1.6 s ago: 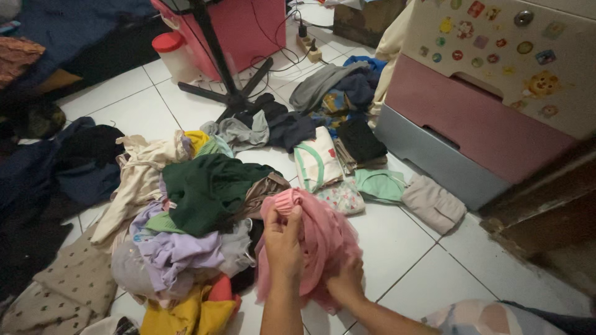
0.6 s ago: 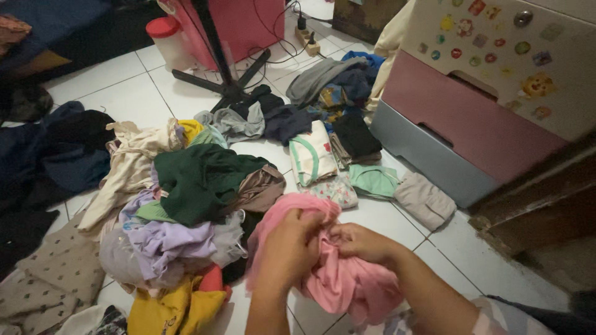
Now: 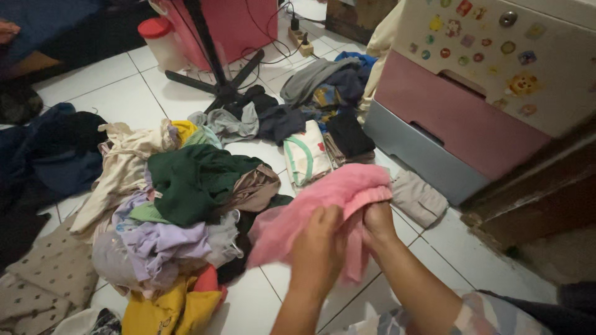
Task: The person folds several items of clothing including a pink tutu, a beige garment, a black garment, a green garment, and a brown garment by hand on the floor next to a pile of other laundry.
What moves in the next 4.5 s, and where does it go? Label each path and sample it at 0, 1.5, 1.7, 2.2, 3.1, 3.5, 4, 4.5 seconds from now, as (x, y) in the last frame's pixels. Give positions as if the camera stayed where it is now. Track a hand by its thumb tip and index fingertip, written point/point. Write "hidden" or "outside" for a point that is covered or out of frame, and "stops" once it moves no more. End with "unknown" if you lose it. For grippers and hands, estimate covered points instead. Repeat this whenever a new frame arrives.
pink tulle tutu skirt: (317, 212) (372, 217) (354, 243) (346, 247) (357, 329) (316, 236) (305, 162) (298, 84)
left hand: (339, 233)/(342, 217) (334, 273)/(324, 215) (301, 232)/(286, 177) (305, 263)/(284, 189) (272, 320)/(258, 267) (127, 168)/(102, 111) (96, 97)/(119, 35) outside
right hand: (366, 186)/(354, 182) (384, 117)/(376, 116) (346, 150)/(338, 149) (369, 114)/(359, 109) (361, 236)/(354, 229) (464, 161)/(460, 150) (517, 37)/(503, 5) outside

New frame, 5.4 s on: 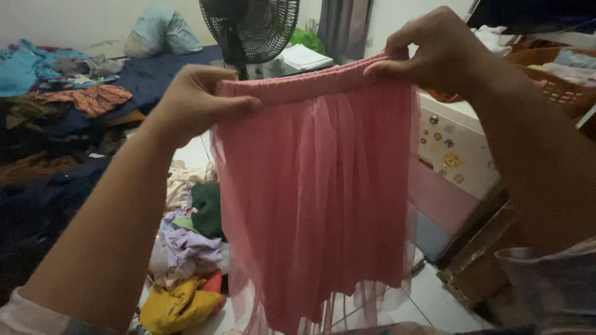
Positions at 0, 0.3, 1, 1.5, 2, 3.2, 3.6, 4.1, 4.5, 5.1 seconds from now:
pink tulle tutu skirt: (319, 195) (305, 185) (322, 184) (326, 181) (296, 186) (309, 174) (292, 168) (269, 166) (250, 164) (317, 257)
left hand: (253, 106)/(247, 100) (259, 106)/(233, 106) (272, 111)/(261, 103) (276, 76)/(286, 51) (312, 104)/(311, 72) (276, 271)/(279, 256) (255, 251)/(261, 245) (308, 286)/(330, 271) (222, 215)/(246, 196) (252, 263)/(257, 257)
right hand: (373, 74)/(391, 66) (373, 89)/(388, 87) (386, 106)/(380, 115) (364, 120)/(352, 126) (298, 139)/(287, 144) (303, 109)/(303, 100) (262, 119)/(267, 105) unknown

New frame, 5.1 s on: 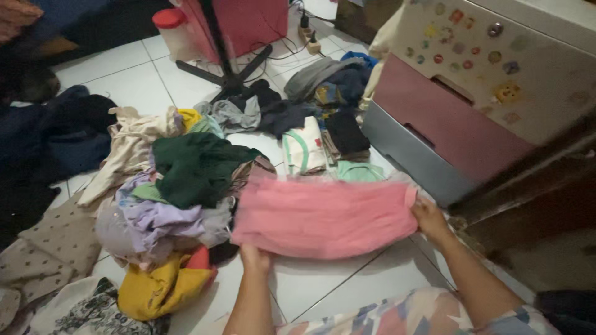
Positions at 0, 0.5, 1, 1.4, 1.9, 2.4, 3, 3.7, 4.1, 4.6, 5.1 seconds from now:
pink tulle tutu skirt: (324, 218) (349, 236) (349, 234) (349, 241) (346, 235) (340, 237) (340, 233) (343, 235) (353, 225) (353, 223) (357, 228)
left hand: (246, 229)/(250, 219) (260, 233)/(247, 230) (305, 210)/(305, 200) (305, 192)/(309, 188) (290, 200)/(295, 196) (283, 242)/(284, 238) (284, 239)/(281, 232) (312, 243)/(306, 219) (281, 225)/(258, 215) (286, 226)/(278, 223) (307, 221)/(303, 209)
right hand: (414, 204)/(416, 197) (432, 245)/(428, 245) (405, 226)/(403, 208) (402, 225)/(400, 218) (404, 221)/(400, 215) (418, 261)/(406, 248) (416, 248)/(410, 238) (419, 231)/(415, 232) (427, 218)/(436, 209) (424, 215)/(442, 202) (412, 228)/(421, 219)

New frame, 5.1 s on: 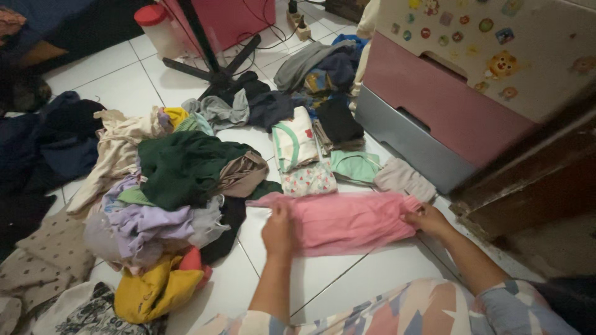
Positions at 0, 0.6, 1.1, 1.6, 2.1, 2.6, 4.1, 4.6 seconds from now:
pink tulle tutu skirt: (345, 221) (350, 222) (353, 220) (357, 216) (354, 214) (340, 224) (323, 216) (328, 220)
left hand: (291, 219)/(286, 206) (313, 219)/(308, 209) (329, 232)/(317, 202) (329, 226)/(325, 203) (317, 221)/(300, 205) (306, 225)/(284, 219) (319, 214)/(300, 206) (341, 219)/(330, 199)
right hand: (403, 217)/(412, 207) (402, 216)/(406, 210) (404, 214)/(406, 205) (409, 202)/(417, 193) (398, 194)/(410, 184) (383, 203)/(403, 187) (319, 245)/(311, 219) (347, 205)/(333, 208)

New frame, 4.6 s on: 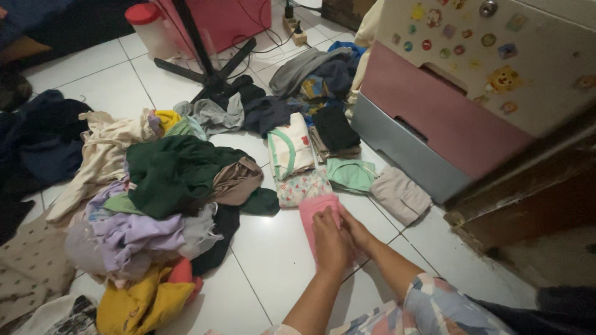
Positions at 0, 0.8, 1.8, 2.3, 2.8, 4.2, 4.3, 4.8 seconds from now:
pink tulle tutu skirt: (324, 228) (319, 224) (332, 230) (364, 198) (423, 158) (413, 181) (408, 187) (407, 189)
left hand: (338, 227)/(328, 207) (340, 231)/(332, 211) (345, 237)/(328, 216) (365, 198)/(336, 194) (405, 171)/(379, 164) (382, 213)/(374, 204) (353, 218)/(345, 206) (176, 264)/(157, 248)
right hand: (343, 212)/(329, 215) (335, 241)/(331, 232) (338, 223)/(342, 200) (384, 196)/(387, 189) (430, 177)/(432, 170) (399, 191)/(402, 166) (385, 193)/(389, 169) (213, 231)/(215, 214)

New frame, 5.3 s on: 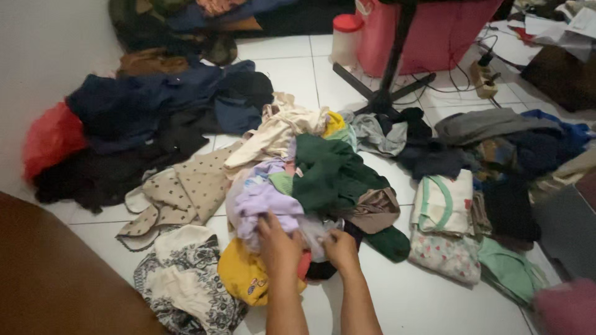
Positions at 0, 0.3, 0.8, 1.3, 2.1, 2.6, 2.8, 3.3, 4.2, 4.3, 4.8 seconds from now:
lavender dress with tulle skirt: (265, 214) (266, 210) (237, 222) (241, 213) (212, 230) (240, 224) stops
tan beige shorts: hidden hidden (310, 237) (303, 236) (374, 229) (397, 247) (424, 285) (433, 294) (442, 318) (447, 318) (445, 299)
left hand: (300, 233)/(274, 209) (259, 218)/(217, 214) (207, 248)/(198, 240) (230, 220)/(183, 234) (293, 225)/(261, 209) (359, 239)/(363, 234) (386, 264)/(386, 261) (398, 312)/(408, 289) (424, 276)/(420, 271) (429, 271)/(427, 266) (415, 249)/(432, 240)
right hand: (320, 240)/(329, 234) (335, 219)/(335, 219) (252, 223)/(242, 220) (299, 237)/(305, 227) (401, 205)/(397, 199) (433, 221)/(425, 208) (480, 252)/(467, 252) (463, 322)/(466, 300) (475, 302)/(473, 308) (475, 297)/(478, 304) (509, 286)/(503, 277)

